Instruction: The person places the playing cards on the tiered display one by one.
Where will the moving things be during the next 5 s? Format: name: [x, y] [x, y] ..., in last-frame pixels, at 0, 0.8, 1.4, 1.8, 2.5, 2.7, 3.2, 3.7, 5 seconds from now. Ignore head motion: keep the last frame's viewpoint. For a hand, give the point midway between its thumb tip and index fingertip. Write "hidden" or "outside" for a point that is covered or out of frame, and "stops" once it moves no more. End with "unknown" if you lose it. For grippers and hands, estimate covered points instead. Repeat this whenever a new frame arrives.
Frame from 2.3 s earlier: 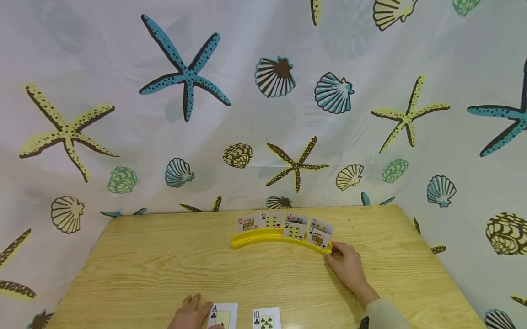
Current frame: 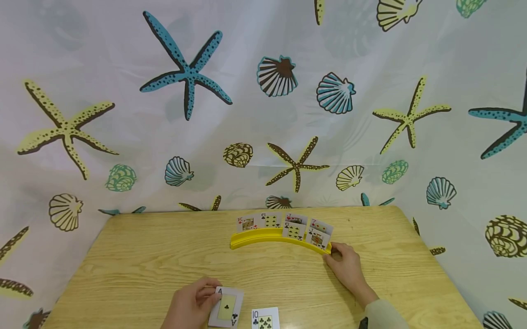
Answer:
ace of clubs playing card: [226, 307] [241, 265] [259, 240] [267, 231] [271, 230] stops
left hand: [213, 279] [225, 248] [240, 229] [248, 221] [253, 220] [253, 221] [252, 221] [252, 221] [244, 239]

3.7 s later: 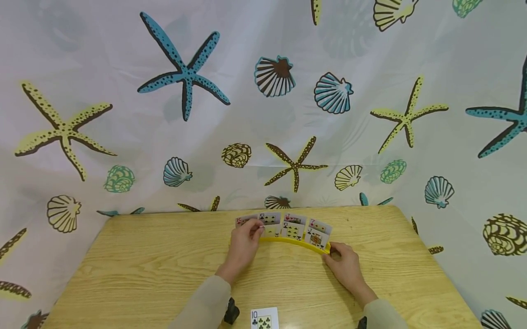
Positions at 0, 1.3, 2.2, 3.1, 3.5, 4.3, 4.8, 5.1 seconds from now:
left hand: [251, 221] [242, 239] [245, 299] unknown

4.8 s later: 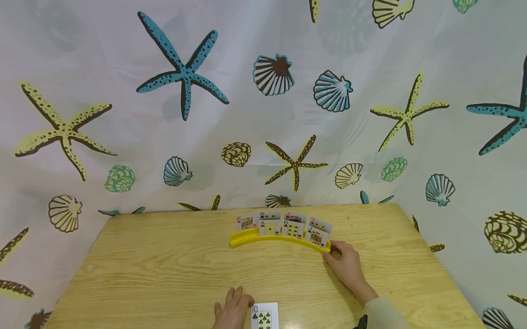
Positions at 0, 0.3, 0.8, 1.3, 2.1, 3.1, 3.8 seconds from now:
ten of clubs playing card: [264, 320] [265, 321] [262, 304] [249, 270] [243, 244] [246, 233] [247, 232]
left hand: [247, 302] [246, 297] [242, 280] [230, 255] [227, 233] [230, 224] [230, 224]

